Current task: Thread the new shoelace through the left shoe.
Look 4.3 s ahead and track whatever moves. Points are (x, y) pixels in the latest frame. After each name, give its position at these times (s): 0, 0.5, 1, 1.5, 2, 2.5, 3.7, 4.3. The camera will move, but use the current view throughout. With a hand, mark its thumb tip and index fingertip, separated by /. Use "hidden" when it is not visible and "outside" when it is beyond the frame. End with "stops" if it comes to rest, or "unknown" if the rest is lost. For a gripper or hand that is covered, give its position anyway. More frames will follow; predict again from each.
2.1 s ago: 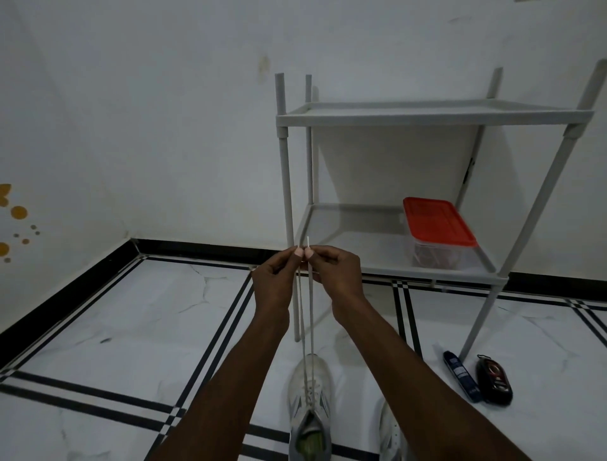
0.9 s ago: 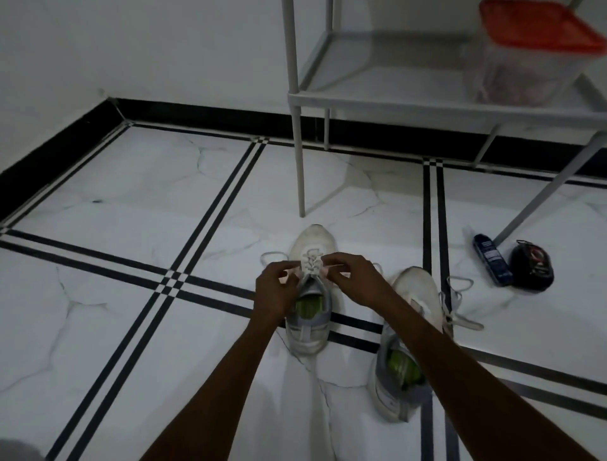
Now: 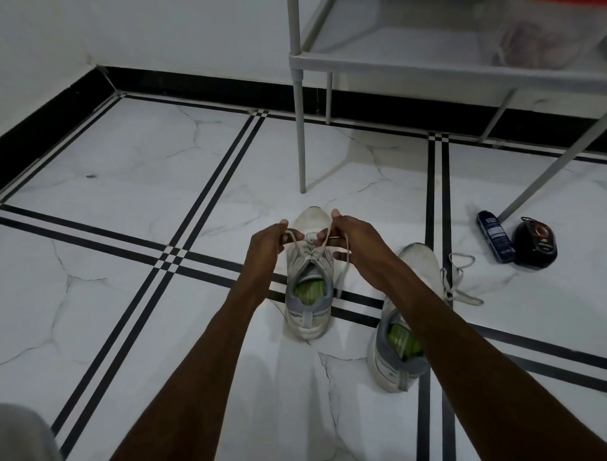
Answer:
left hand: (284, 221)/(301, 238) (303, 232)/(311, 227) (305, 233)/(301, 222) (305, 244)/(287, 233) (310, 242)/(313, 236) (280, 260)/(282, 257) (269, 270)/(272, 261) (281, 271)/(280, 264)
right hand: (334, 212)/(324, 230) (312, 235)/(322, 229) (305, 229)/(309, 242) (318, 253)/(316, 249) (309, 240)/(317, 238) (351, 255)/(357, 260) (357, 269)/(348, 263) (338, 262)/(341, 258)

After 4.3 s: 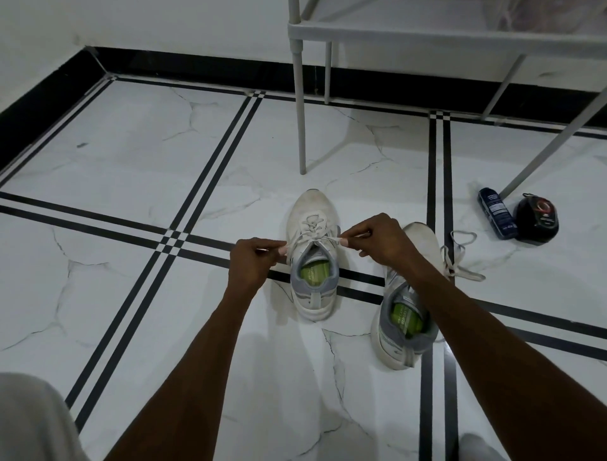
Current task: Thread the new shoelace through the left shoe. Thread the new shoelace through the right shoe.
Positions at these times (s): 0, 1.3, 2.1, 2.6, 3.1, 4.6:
white sneaker with green insole (left foot): (314, 255) (314, 255) (285, 247) (293, 243) stops
white sneaker with green insole (right foot): (407, 298) (407, 298) (407, 298) (423, 294) (415, 282) (406, 282)
white shoelace: (313, 237) (314, 242) (286, 229) stops
white shoelace: (459, 258) (459, 258) (459, 258) (459, 258) (473, 258) (500, 251)
left hand: (284, 250)/(283, 243) (294, 245)/(295, 247) (272, 226)/(270, 221) (412, 264)/(393, 253) (393, 252)/(382, 241) (442, 203)/(433, 223)
right hand: (341, 240)/(343, 236) (330, 245)/(329, 245) (292, 237)/(297, 234) (429, 253)/(436, 248) (430, 262)/(426, 257) (484, 237)/(481, 240)

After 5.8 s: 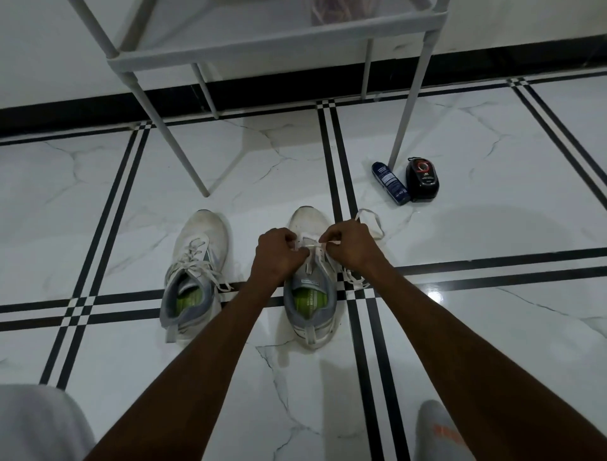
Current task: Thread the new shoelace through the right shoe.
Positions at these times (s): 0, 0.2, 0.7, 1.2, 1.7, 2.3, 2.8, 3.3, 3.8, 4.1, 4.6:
white sneaker with green insole (right foot): (310, 278) (314, 283) (315, 287) (316, 287) (312, 290) stops
white shoelace: (353, 249) (360, 243) (368, 249) (362, 249) (354, 252) (284, 257) (282, 248) (311, 246) (306, 243) (268, 241) (276, 243)
left hand: (307, 249)/(294, 239) (302, 245)/(300, 244) (294, 253)/(302, 250) (260, 241)/(265, 238) (297, 254)/(292, 258) (297, 255)/(295, 255) (268, 235)/(256, 212) (285, 221)/(272, 203) (305, 233)/(301, 212) (241, 215)/(239, 223) (311, 235)/(315, 235)
right hand: (329, 244)/(322, 243) (319, 248)/(317, 247) (313, 247)/(312, 252) (310, 255)/(308, 257) (309, 256)/(306, 260) (312, 257)/(309, 262) (309, 239)/(319, 240) (326, 216)/(334, 216) (307, 222)/(318, 223) (319, 224)/(328, 224) (322, 228)/(334, 231)

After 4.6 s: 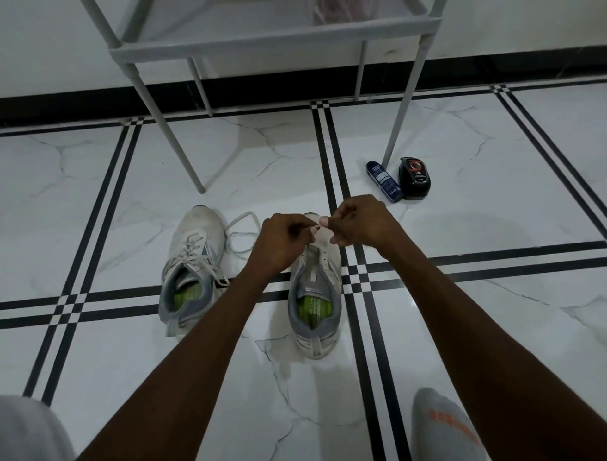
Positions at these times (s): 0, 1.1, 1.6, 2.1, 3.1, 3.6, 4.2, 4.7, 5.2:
white sneaker with green insole (right foot): (315, 286) (312, 288) (313, 288) (313, 288) (309, 285) (305, 285) (301, 286) stops
white shoelace: (285, 233) (266, 238) (266, 237) (266, 238) (300, 243) (322, 242) (311, 245) (299, 248) (299, 246)
left hand: (311, 229)/(315, 229) (307, 247)/(307, 246) (306, 249)/(305, 251) (311, 250)/(310, 255) (310, 256)/(309, 251) (307, 257)/(307, 251) (306, 251)/(302, 254) (290, 242)/(280, 252) (280, 243)/(276, 252)
right hand: (322, 223)/(333, 226) (327, 256)/(320, 255) (323, 258)/(318, 255) (322, 257)/(318, 255) (322, 244)/(323, 230) (350, 210)/(355, 192) (318, 252)/(316, 238) (314, 249)/(311, 253) (325, 241)/(321, 245)

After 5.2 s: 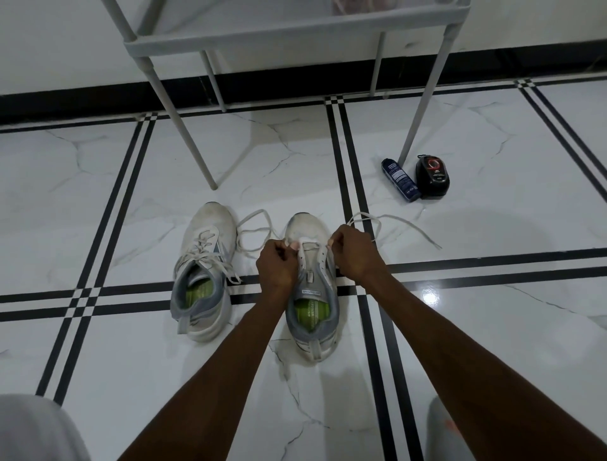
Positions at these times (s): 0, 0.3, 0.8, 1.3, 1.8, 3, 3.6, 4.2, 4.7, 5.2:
white shoelace: (312, 245) (312, 244) (312, 240) (312, 184) (308, 4) outside outside (289, 5) (304, 200) (301, 216)
left hand: (292, 241)/(288, 251) (297, 239)/(295, 245) (291, 222)/(304, 231) (280, 132)/(300, 143) outside unknown
right hand: (338, 241)/(334, 244) (325, 246)/(331, 248) (338, 223)/(326, 225) (329, 129)/(312, 138) outside unknown

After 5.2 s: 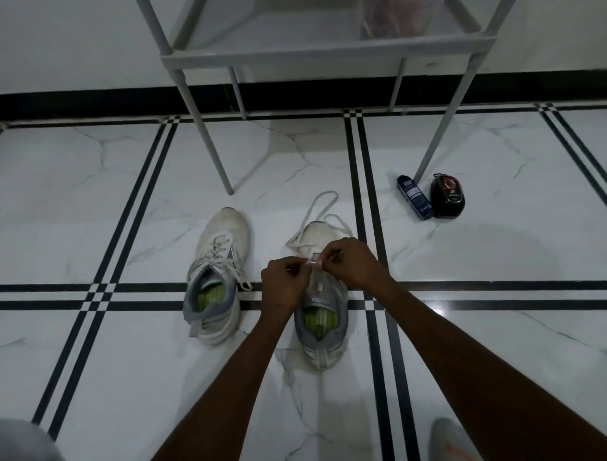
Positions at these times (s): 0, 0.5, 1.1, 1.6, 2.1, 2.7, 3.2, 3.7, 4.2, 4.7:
white sneaker with green insole (right foot): (321, 295) (309, 299) (334, 294) (351, 284) (407, 297) (423, 312) (447, 317) (368, 321) (381, 325) hidden
white shoelace: (315, 228) (316, 231) (315, 234) (311, 237) (298, 240) (298, 236) (310, 240) (304, 246) stops
left hand: (307, 264)/(307, 261) (303, 260)/(311, 273) (276, 256)/(278, 250) (314, 259)/(313, 263) (318, 262)/(318, 264) (305, 237)/(307, 236) (333, 256)/(333, 260) (330, 264)/(332, 266) (328, 259)/(330, 261) (333, 251)/(328, 265)
right hand: (325, 263)/(323, 264) (316, 264)/(317, 268) (325, 269)/(326, 277) (323, 263)/(323, 267) (328, 263)/(328, 264) (328, 265)/(327, 265) (326, 280)/(340, 275) (348, 266)/(343, 266) (341, 254)/(338, 266) (342, 262)/(340, 268)

